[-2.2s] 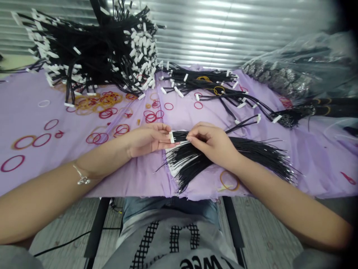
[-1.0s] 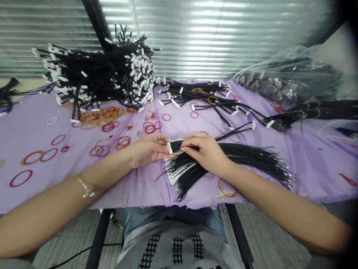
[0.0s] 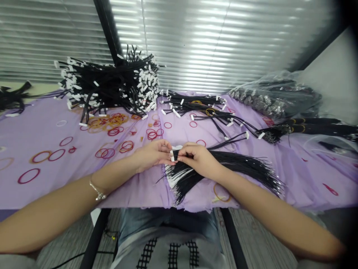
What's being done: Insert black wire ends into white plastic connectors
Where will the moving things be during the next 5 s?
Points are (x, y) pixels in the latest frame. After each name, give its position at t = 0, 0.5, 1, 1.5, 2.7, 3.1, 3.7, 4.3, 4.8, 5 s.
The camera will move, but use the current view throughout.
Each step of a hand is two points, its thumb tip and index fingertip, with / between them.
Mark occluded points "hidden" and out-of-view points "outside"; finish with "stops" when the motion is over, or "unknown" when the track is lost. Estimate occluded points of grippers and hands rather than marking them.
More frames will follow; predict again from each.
black wire harness with white connectors: (210, 149) (209, 149) (209, 147) (218, 146) hidden hidden hidden hidden hidden hidden
black wire harness with white connectors: (239, 120) (239, 120) (239, 120) (239, 120) (239, 120) (239, 120) (244, 117) (211, 130) (205, 138) (205, 138)
left hand: (174, 158)/(172, 149) (174, 158)/(176, 150) (175, 146)/(171, 141) (197, 164)/(191, 142) (337, 224)/(314, 104) unknown
right hand: (178, 158)/(179, 161) (178, 157)/(178, 161) (188, 172)/(185, 161) (202, 136)/(200, 140) unknown

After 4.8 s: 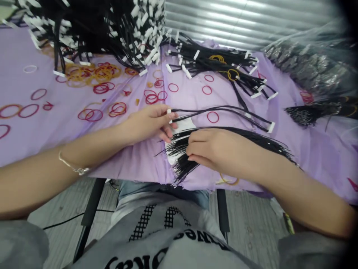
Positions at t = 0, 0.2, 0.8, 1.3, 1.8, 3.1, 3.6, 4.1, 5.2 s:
black wire harness with white connectors: (223, 109) (223, 109) (234, 115) (231, 115) (221, 121) (224, 120) (224, 121) (231, 117) (236, 114)
left hand: (177, 117)/(179, 121) (173, 117)/(179, 121) (177, 109)/(177, 108) (180, 124)/(182, 124) (178, 129)/(183, 129) (182, 131)/(187, 131) (183, 132)/(186, 131) (183, 132)/(187, 131) (183, 132)/(184, 130)
right hand: (190, 155)/(191, 157) (190, 157)/(188, 155) (192, 143)/(190, 145) (190, 128)/(192, 134) (191, 131)/(191, 138) (192, 135)/(192, 139) (190, 134)/(189, 140) (189, 131)/(188, 138) (186, 131)/(184, 135)

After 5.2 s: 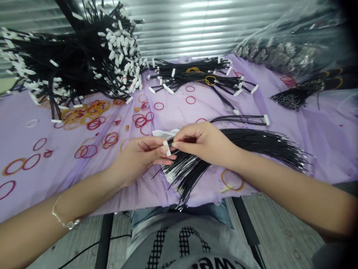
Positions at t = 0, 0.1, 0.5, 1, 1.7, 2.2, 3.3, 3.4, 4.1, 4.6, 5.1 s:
black wire harness with white connectors: (216, 120) (216, 120) (211, 120) (213, 119) (206, 121) (208, 125) (213, 123) stops
left hand: (172, 149)/(173, 146) (172, 148)/(174, 145) (170, 140)/(172, 143) (171, 141)/(176, 144) (163, 136)/(165, 135) (165, 140)/(167, 138) (171, 148)/(174, 145) stops
right hand: (175, 146)/(174, 151) (175, 146)/(174, 151) (172, 142)/(173, 149) (173, 143)/(174, 149) (178, 152)/(176, 153) (188, 165)/(188, 169) (183, 149)/(185, 152) stops

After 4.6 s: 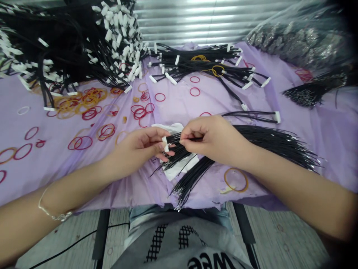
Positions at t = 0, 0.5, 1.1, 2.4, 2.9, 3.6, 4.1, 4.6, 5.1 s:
black wire harness with white connectors: (222, 117) (221, 116) (221, 116) (221, 119) (219, 118) (211, 119) stops
left hand: (171, 144)/(175, 140) (172, 145)/(176, 139) (171, 145)/(176, 139) (172, 147)/(176, 138) (172, 148)/(175, 143) (162, 131)/(163, 131) (161, 134)/(165, 131) (166, 139)/(173, 135) (166, 140)/(171, 136)
right hand: (186, 143)/(187, 147) (186, 143)/(186, 148) (186, 143)/(186, 147) (181, 146)/(180, 152) (175, 146)/(179, 151) (183, 155)/(183, 156) (181, 150)/(180, 152) (190, 141)/(192, 145) (192, 142)/(193, 145)

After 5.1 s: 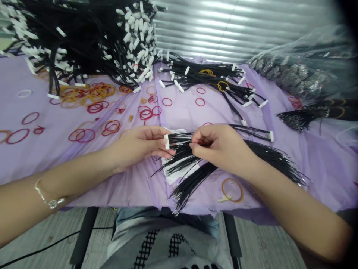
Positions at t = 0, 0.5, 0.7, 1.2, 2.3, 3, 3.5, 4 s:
left hand: (172, 143)/(177, 140) (173, 144)/(178, 141) (172, 143)/(178, 141) (172, 143)/(178, 140) (173, 144)/(177, 142) (165, 128)/(168, 125) (169, 134)/(167, 115) (165, 134)/(166, 124)
right hand: (196, 149)/(197, 152) (186, 148)/(187, 152) (184, 146)/(186, 150) (190, 145)/(187, 149) (177, 149)/(177, 152) (198, 129)/(190, 127) (198, 125)/(192, 121) (182, 157)/(180, 158)

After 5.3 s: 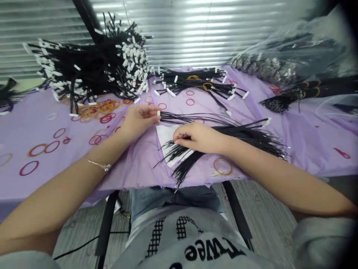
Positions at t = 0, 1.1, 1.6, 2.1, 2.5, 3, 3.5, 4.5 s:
left hand: (163, 117)/(163, 109) (167, 124)/(168, 113) (171, 134)/(168, 124) (172, 135)/(172, 127) (174, 135)/(171, 129) (172, 135)/(170, 129) (173, 136)/(172, 129) (171, 132)/(172, 126)
right hand: (178, 142)/(176, 144) (177, 134)/(178, 137) (181, 133)/(180, 135) (181, 133)/(181, 136) (179, 134)/(178, 137) (181, 133)/(180, 136) (179, 133)/(178, 137) (175, 130)/(174, 133)

